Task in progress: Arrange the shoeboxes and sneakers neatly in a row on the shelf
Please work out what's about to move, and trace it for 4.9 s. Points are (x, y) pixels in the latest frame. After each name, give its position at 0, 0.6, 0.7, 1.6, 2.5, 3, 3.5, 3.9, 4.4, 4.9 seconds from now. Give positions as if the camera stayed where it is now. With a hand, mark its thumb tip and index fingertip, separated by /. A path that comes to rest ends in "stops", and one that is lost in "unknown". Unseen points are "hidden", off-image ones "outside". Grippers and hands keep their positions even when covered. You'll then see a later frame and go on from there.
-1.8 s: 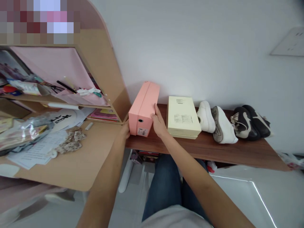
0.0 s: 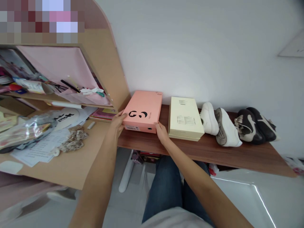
left hand: (128, 115)/(128, 109) (130, 115)/(129, 111) (130, 115)/(127, 111) (177, 117)/(174, 107) (169, 117)/(173, 119) unknown
right hand: (155, 123)/(153, 121) (156, 125)/(154, 121) (156, 124)/(157, 120) (197, 114)/(197, 109) (192, 122)/(197, 116) (196, 121)/(196, 117) unknown

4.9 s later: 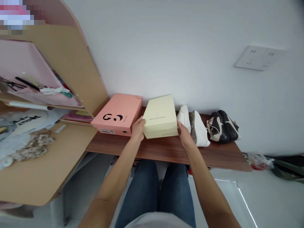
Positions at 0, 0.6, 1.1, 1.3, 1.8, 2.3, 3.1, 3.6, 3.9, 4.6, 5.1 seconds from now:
pale yellow shoebox: (161, 117) (155, 119) stops
white sneaker: (184, 118) (184, 118) (184, 118) (184, 118) (185, 121) (187, 121) (182, 118) (181, 118) (180, 118) (179, 122) (179, 122)
white sneaker: (199, 129) (199, 129) (199, 129) (199, 129) (199, 129) (202, 128) (195, 122) (193, 121) stops
left hand: (145, 120)/(144, 117) (142, 121)/(141, 115) (147, 126)/(144, 117) (162, 133)/(160, 123) (187, 136)/(177, 126) (193, 136)/(187, 128) (185, 132)/(186, 127) (185, 131)/(186, 127) (185, 131)/(185, 128) (220, 141)/(216, 131) (223, 140)/(218, 136)

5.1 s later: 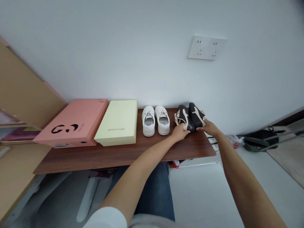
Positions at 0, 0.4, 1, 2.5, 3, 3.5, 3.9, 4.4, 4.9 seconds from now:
pink shoebox: (74, 123) (74, 123) (74, 123) (74, 123) (74, 123) (53, 125) (68, 130) stops
black sneaker with cream stripe: (184, 118) (177, 114) (178, 114) (179, 119) stops
black sneaker with cream stripe: (197, 115) (194, 114) (190, 116) stops
left hand: (190, 132)/(186, 129) (188, 128)/(187, 124) (186, 129)/(186, 126) (108, 206)/(114, 197) unknown
right hand: (197, 129)/(200, 125) (198, 129)/(197, 123) (195, 130)/(194, 123) (143, 194)/(140, 188) (66, 156)/(83, 139) (72, 152)/(83, 145) (100, 192)/(103, 193) (129, 130)/(135, 125) (129, 148)/(129, 144)

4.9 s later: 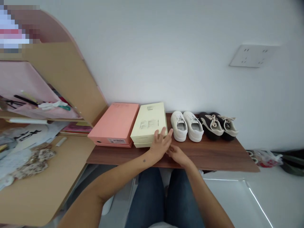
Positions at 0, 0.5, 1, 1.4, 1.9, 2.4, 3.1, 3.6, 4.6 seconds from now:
pale yellow shoebox: (150, 124) (151, 124) (151, 124) (151, 124) (151, 124) (151, 124) (151, 124) (158, 126) (161, 126)
white sneaker: (193, 126) (193, 123) (200, 129) (197, 126) (198, 129) stops
black sneaker with cream stripe: (210, 125) (210, 125) (210, 125) (210, 125) (210, 123) (213, 125) (218, 129) stops
black sneaker with cream stripe: (226, 126) (226, 126) (226, 126) (226, 126) (230, 123) (234, 124) (229, 125) stops
left hand: (168, 141)/(174, 140) (189, 134)/(185, 131) (177, 130)/(178, 135) (178, 130)/(176, 130) (228, 131)/(222, 129) unknown
right hand: (168, 150)/(165, 146) (194, 131)/(197, 129) (207, 139)/(201, 139) (206, 135)/(202, 134) (232, 129)/(236, 129) (238, 131)/(240, 129) (214, 149)/(217, 142) (166, 139)/(172, 131) (123, 134)/(133, 127)

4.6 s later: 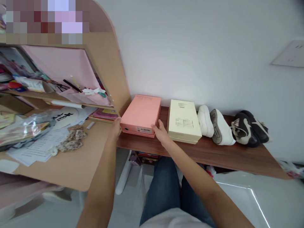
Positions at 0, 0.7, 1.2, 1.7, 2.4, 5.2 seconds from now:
left hand: (120, 118)/(122, 118) (127, 111)/(130, 114) (126, 112)/(130, 115) (124, 109)/(129, 114) (123, 115)/(128, 116) (127, 117)/(125, 111)
right hand: (152, 123)/(158, 118) (151, 115)/(159, 117) (149, 118)/(153, 117) (152, 119)/(154, 118) (144, 117)/(147, 112) (153, 125)/(153, 118)

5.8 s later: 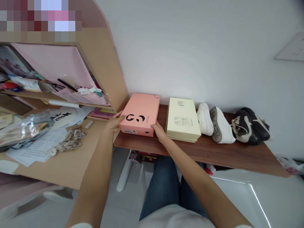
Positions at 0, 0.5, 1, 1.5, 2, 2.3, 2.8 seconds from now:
pale yellow shoebox: (183, 119) (183, 119) (183, 119) (181, 119) (181, 119) (181, 120) (178, 115)
left hand: (126, 116)/(124, 111) (127, 115)/(124, 110) (167, 118)/(166, 110) (166, 123)/(169, 123) (166, 123)/(169, 125) (167, 125)/(166, 121) (174, 121)/(167, 111)
right hand: (152, 126)/(151, 119) (152, 124)/(152, 117) (180, 115)/(179, 107) (189, 122)/(190, 117) (187, 124)/(187, 118) (191, 126)/(190, 120) (193, 125)/(188, 115)

